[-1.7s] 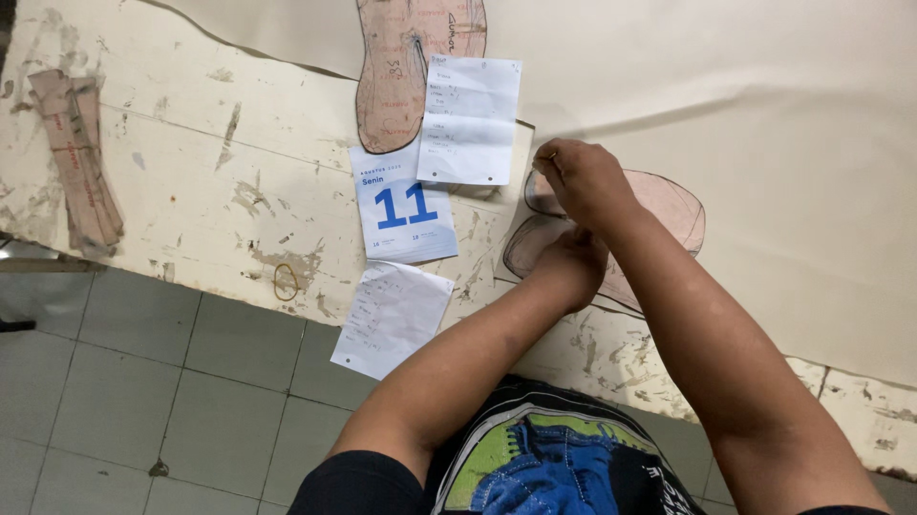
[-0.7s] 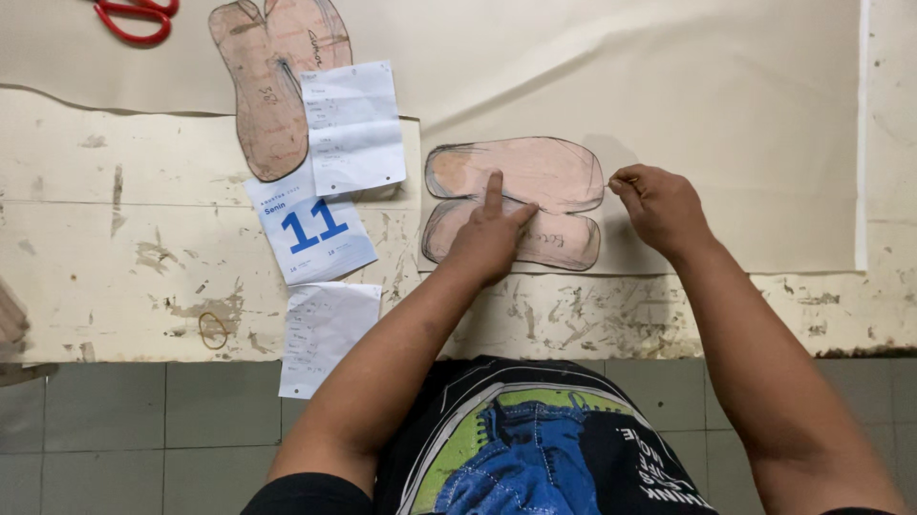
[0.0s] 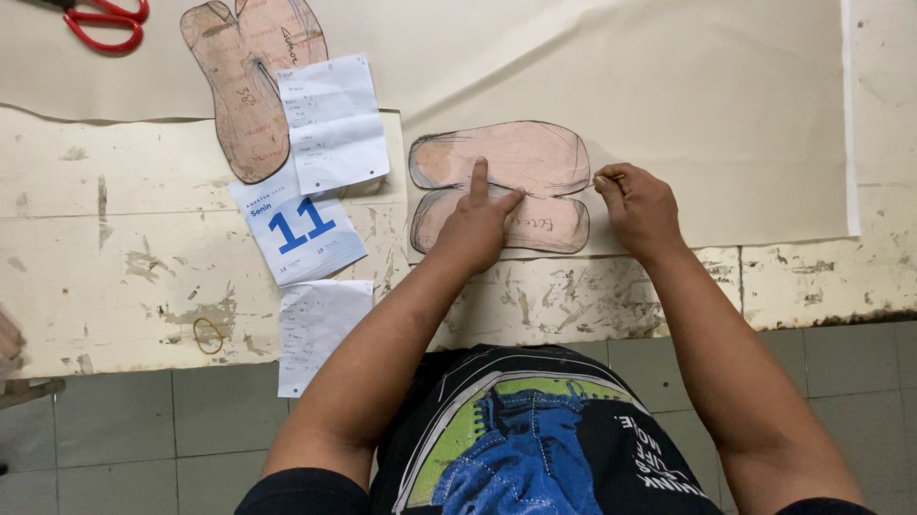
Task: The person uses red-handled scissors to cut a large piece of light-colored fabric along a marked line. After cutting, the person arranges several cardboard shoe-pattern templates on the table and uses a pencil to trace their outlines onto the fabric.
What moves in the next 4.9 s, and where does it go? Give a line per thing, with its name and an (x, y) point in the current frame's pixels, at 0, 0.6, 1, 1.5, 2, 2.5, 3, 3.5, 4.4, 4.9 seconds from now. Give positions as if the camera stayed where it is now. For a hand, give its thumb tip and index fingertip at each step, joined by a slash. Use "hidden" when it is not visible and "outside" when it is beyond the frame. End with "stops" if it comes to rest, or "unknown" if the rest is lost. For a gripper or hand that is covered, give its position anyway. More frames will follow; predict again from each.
pink cardboard double-sole template: (500, 189) (500, 189) (500, 189) (500, 189) (500, 189) (500, 189) (500, 189) (504, 194) (433, 211) (423, 154)
thin yellow pencil: hidden (568, 195) hidden hidden hidden (518, 184) (507, 187) (603, 169) (642, 194) (621, 199)
left hand: (490, 230)/(523, 193) (496, 231)/(524, 192) (498, 246)/(513, 195) (493, 214)/(501, 199) (485, 177)/(495, 164) (486, 226)/(475, 166) (489, 232)/(475, 169) (473, 238)/(450, 204) (365, 284)/(365, 274) (348, 228)/(347, 220)
right hand: (597, 178)/(599, 175) (580, 197)/(577, 194) (598, 244)/(600, 239) (515, 250)/(516, 243) (442, 263)/(434, 255) (523, 185)/(521, 179) (517, 187)/(519, 185) (588, 175)/(582, 175) (630, 185)/(622, 182) (600, 193)/(603, 185)

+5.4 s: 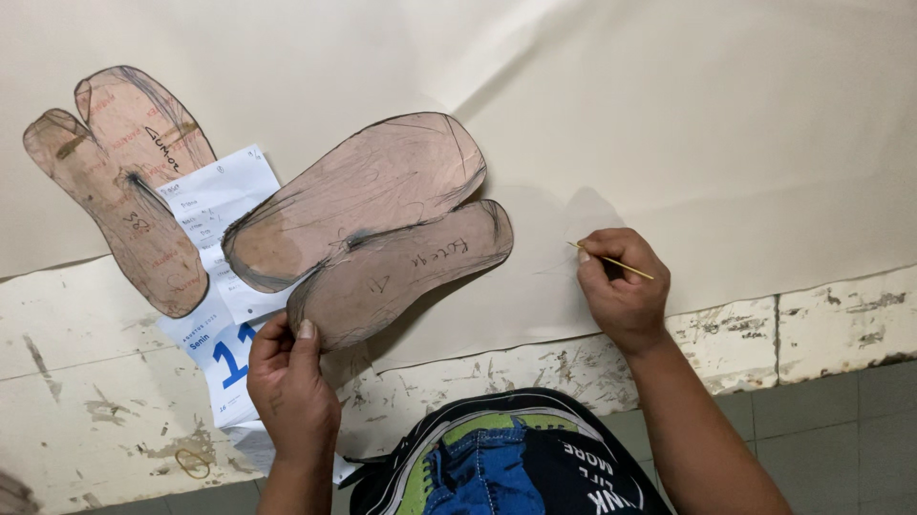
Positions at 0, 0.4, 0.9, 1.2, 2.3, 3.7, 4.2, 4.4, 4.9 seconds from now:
pink cardboard double-sole template: (375, 229) (342, 202) (431, 268) (489, 321) (569, 158) (598, 169) (597, 171) (593, 171) (587, 173)
thin yellow pencil: (613, 262) (621, 332) hidden hidden (681, 245) (703, 256) (697, 258) (694, 258) (689, 260)
white handwritten paper note: (252, 446) (252, 446) (252, 446) (252, 446) (337, 419) (247, 341) (254, 282) (257, 280) (263, 265)
left hand: (305, 325)/(303, 312) (300, 316)/(293, 298) (344, 343)/(346, 326) (397, 372)/(402, 359) (343, 424)/(264, 411) (165, 359)/(176, 356) (176, 299)/(191, 283) (180, 296)/(195, 276) (193, 275)/(201, 255)
right hand: (587, 255)/(592, 251) (589, 320)/(598, 319) (647, 313)/(627, 322) (619, 319)/(612, 313) (646, 243)/(658, 241) (660, 252)/(676, 250) (660, 252)/(672, 251) (658, 254)/(667, 251) (648, 249)/(664, 244)

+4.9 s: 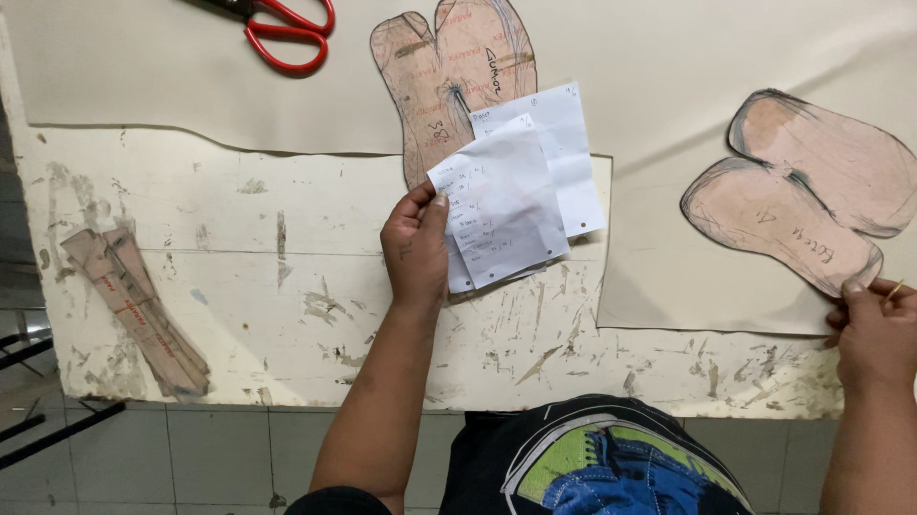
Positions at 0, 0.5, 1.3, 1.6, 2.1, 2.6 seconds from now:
pink cardboard double-sole template: (802, 193) (799, 191) (798, 189) (789, 189) (767, 200) (764, 189)
thin yellow pencil: (894, 290) (892, 292) (887, 288) (885, 287) (865, 282) (859, 275)
white handwritten paper note: (500, 205) (503, 202) (485, 206) (444, 223) (450, 275) (403, 307)
left hand: (440, 197)/(442, 182) (444, 190)/(446, 176) (426, 196)/(425, 182) (392, 220)/(391, 209) (443, 188)/(376, 174) (490, 213)/(439, 186)
right hand: (848, 274)/(863, 273) (848, 276)/(859, 276) (846, 276)/(864, 277) (845, 278)/(858, 278) (834, 276)/(841, 268) (816, 272)/(808, 261)

